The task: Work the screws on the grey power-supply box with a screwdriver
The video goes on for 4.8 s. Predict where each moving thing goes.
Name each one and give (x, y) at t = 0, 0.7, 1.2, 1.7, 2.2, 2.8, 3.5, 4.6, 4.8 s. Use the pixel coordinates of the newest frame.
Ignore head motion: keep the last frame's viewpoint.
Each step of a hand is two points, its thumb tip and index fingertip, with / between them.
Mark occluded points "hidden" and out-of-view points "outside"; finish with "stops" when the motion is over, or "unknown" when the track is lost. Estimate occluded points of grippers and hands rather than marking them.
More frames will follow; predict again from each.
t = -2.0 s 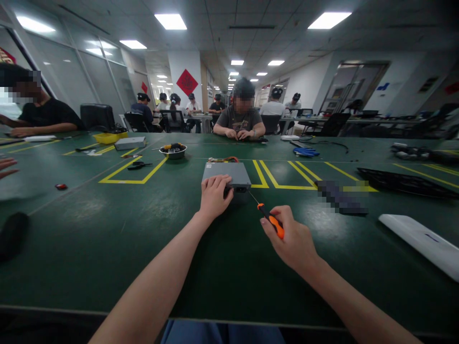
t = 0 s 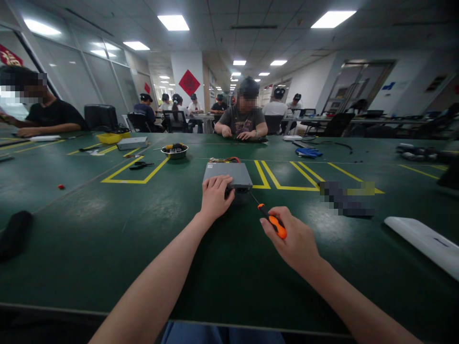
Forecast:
orange and black screwdriver: (268, 215) (267, 217) (268, 219) (269, 216) (270, 216) (267, 218) (266, 218) (258, 217) (257, 216)
right hand: (264, 221)/(268, 217) (263, 224)/(263, 219) (266, 225)/(265, 221) (265, 222)/(269, 218) (267, 221)/(272, 217) (266, 224)/(266, 221) (265, 225)/(263, 222) (260, 227)/(259, 221) (258, 226)/(257, 219)

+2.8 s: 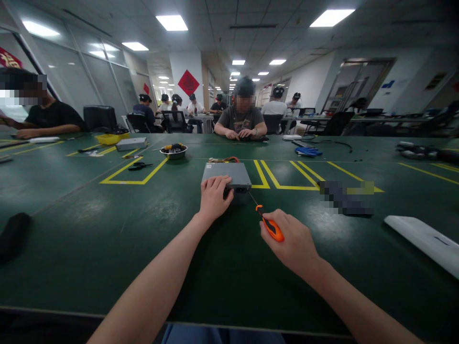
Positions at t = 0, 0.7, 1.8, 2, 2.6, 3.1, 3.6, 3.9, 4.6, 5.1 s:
orange and black screwdriver: (265, 218) (264, 218) (257, 217) (256, 216) (252, 215) (252, 216) (247, 219) (245, 220) (248, 217) (249, 214)
right hand: (264, 224)/(265, 221) (263, 225)/(261, 222) (258, 227)/(257, 221) (256, 226)/(255, 219) (253, 225)/(252, 220) (252, 225)/(251, 220) (240, 233)/(247, 219) (244, 230)/(241, 223) (243, 226)/(249, 216) (247, 226)/(249, 214)

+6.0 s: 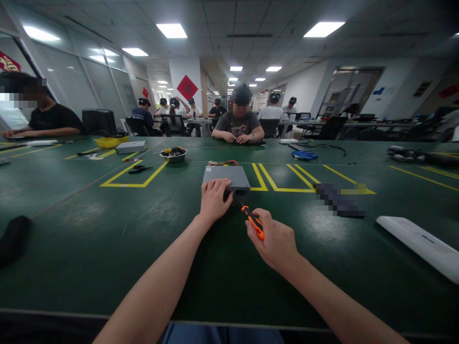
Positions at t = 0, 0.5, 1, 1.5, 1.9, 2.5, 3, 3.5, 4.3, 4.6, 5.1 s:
orange and black screwdriver: (250, 216) (249, 219) (248, 219) (257, 219) (264, 215) (261, 216) stops
right hand: (249, 223)/(252, 214) (248, 225)/(249, 222) (248, 229)/(246, 227) (258, 227)/(257, 224) (263, 222)/(263, 219) (258, 222)/(262, 216) (258, 223)/(263, 219) (258, 222)/(263, 217) (258, 225)/(260, 223) (259, 224)/(262, 217) (258, 226)/(259, 222)

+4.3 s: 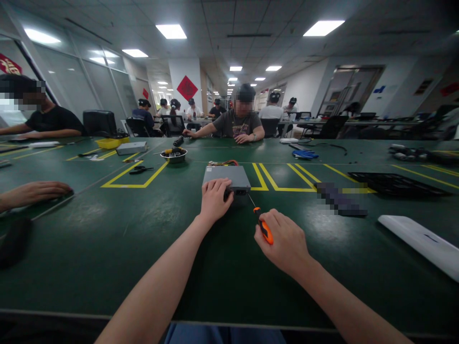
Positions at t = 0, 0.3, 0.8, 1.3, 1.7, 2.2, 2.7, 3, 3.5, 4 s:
orange and black screwdriver: (260, 218) (261, 218) (261, 218) (261, 219) (263, 218) (261, 218) (251, 221) (251, 218) (249, 217) (248, 217)
right hand: (258, 225)/(261, 223) (259, 224)/(262, 217) (259, 226)/(260, 222) (259, 225)/(259, 222) (261, 221)/(263, 215) (259, 225)/(261, 221) (253, 229)/(252, 225) (251, 226)/(251, 223) (246, 225)/(250, 220) (245, 227)/(247, 216)

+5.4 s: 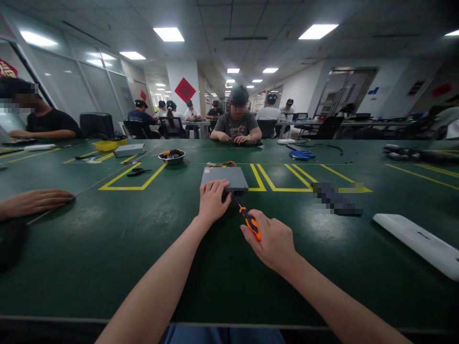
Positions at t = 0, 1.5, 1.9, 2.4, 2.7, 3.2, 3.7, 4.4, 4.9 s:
orange and black screwdriver: (247, 218) (247, 219) (246, 218) (247, 218) (250, 218) (261, 216) stops
right hand: (243, 225)/(248, 215) (248, 226)/(246, 220) (245, 226)/(245, 220) (245, 227)/(245, 222) (249, 226)/(249, 221) (259, 223)/(259, 219) (257, 225)/(256, 220) stops

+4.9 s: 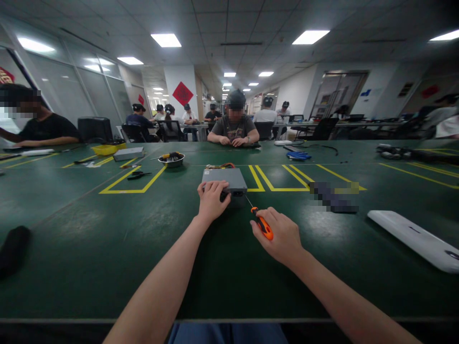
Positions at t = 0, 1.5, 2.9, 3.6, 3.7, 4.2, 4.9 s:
orange and black screwdriver: (259, 218) (260, 216) (246, 217) stops
right hand: (255, 223)/(257, 218) (256, 219)/(259, 214) (245, 224)/(245, 221) (240, 226)/(241, 215) (243, 226)/(242, 218) stops

